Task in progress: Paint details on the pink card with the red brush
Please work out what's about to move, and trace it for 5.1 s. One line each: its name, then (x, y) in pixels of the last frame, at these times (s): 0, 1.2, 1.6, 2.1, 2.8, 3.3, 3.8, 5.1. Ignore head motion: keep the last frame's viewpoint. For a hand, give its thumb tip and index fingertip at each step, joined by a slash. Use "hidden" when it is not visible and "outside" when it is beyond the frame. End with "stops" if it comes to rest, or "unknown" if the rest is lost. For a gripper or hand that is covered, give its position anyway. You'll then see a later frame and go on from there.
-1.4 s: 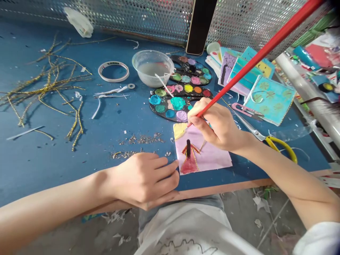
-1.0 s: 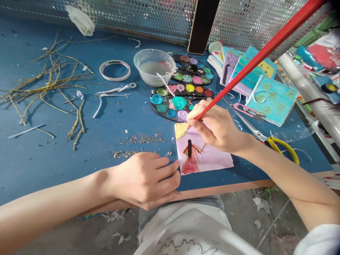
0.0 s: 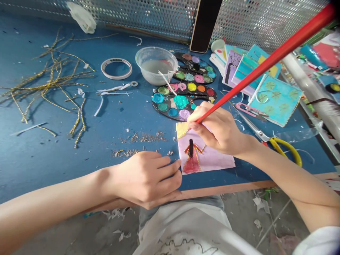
red paintbrush: (256, 73) (253, 79) (254, 83) (252, 82) (251, 88) (249, 88) (262, 77) (227, 90)

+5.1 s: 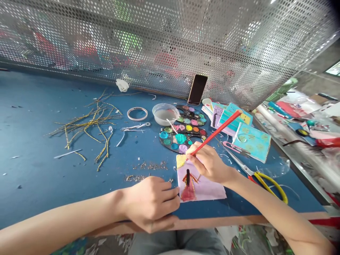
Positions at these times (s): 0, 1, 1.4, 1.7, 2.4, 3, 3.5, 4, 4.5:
red paintbrush: (211, 137) (207, 136) (209, 137) (204, 138) (204, 137) (205, 135) (205, 137) (204, 137) (217, 127)
right hand: (189, 157)/(187, 160) (189, 156)/(187, 159) (188, 157)/(187, 162) (187, 158)/(185, 161) (186, 157)/(184, 160) (186, 156)/(184, 161) (186, 158)/(184, 161) (187, 156)/(184, 158) (194, 148)/(193, 153)

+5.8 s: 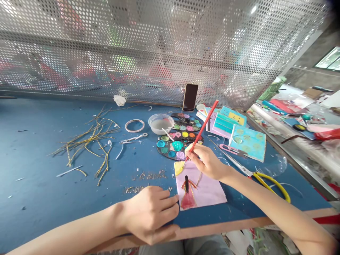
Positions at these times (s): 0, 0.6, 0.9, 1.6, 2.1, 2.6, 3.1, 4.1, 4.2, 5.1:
right hand: (188, 153)/(188, 159) (189, 153)/(189, 159) (189, 153)/(189, 159) (190, 151)/(189, 156) (190, 150)/(189, 155) (190, 149)/(189, 154) (191, 148)/(190, 153) (189, 152)/(188, 157) (189, 152)/(188, 157) (193, 145)/(191, 152)

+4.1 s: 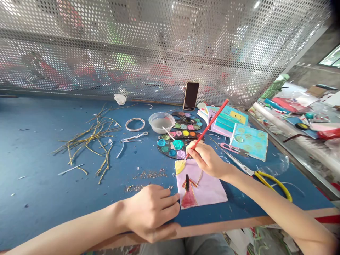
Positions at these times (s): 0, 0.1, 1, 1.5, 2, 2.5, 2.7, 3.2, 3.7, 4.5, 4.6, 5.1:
right hand: (190, 151)/(189, 155) (190, 150)/(189, 155) (194, 144)/(191, 150) (194, 145)/(191, 152) (193, 145)/(190, 152) (188, 147)/(189, 149) (187, 149)/(188, 151) (187, 149)/(188, 152) (186, 151)/(188, 155) (190, 144)/(192, 149) stops

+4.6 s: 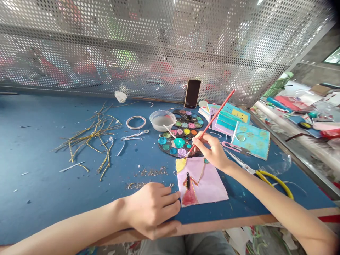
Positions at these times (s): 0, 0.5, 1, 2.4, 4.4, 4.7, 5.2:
red paintbrush: (209, 125) (208, 126) (210, 127) (204, 131) (215, 121) (218, 119) (328, 103)
right hand: (193, 141)/(193, 146) (191, 143)/(192, 146) (191, 144)/(191, 148) (189, 145)/(189, 149) (205, 127)/(203, 134) (215, 117)/(210, 127) (285, 112)/(267, 120)

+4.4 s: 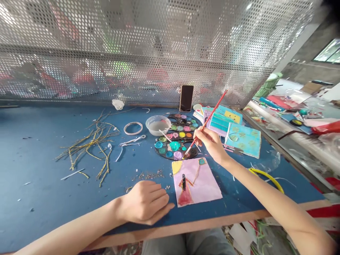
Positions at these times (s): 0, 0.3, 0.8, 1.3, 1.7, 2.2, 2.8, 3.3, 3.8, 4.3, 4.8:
red paintbrush: (205, 125) (208, 123) (295, 107) (269, 124) (178, 106) (164, 120) (161, 128) (180, 113) (161, 119) stops
right hand: (195, 131)/(195, 138) (204, 122)/(202, 130) (261, 116)/(248, 123) (242, 124)/(225, 130) (167, 112)/(168, 112) (158, 125)/(156, 119) (159, 132)/(157, 128) (169, 120)/(169, 115) (157, 121)/(157, 117) (158, 121)/(158, 116) (156, 124)/(156, 118)

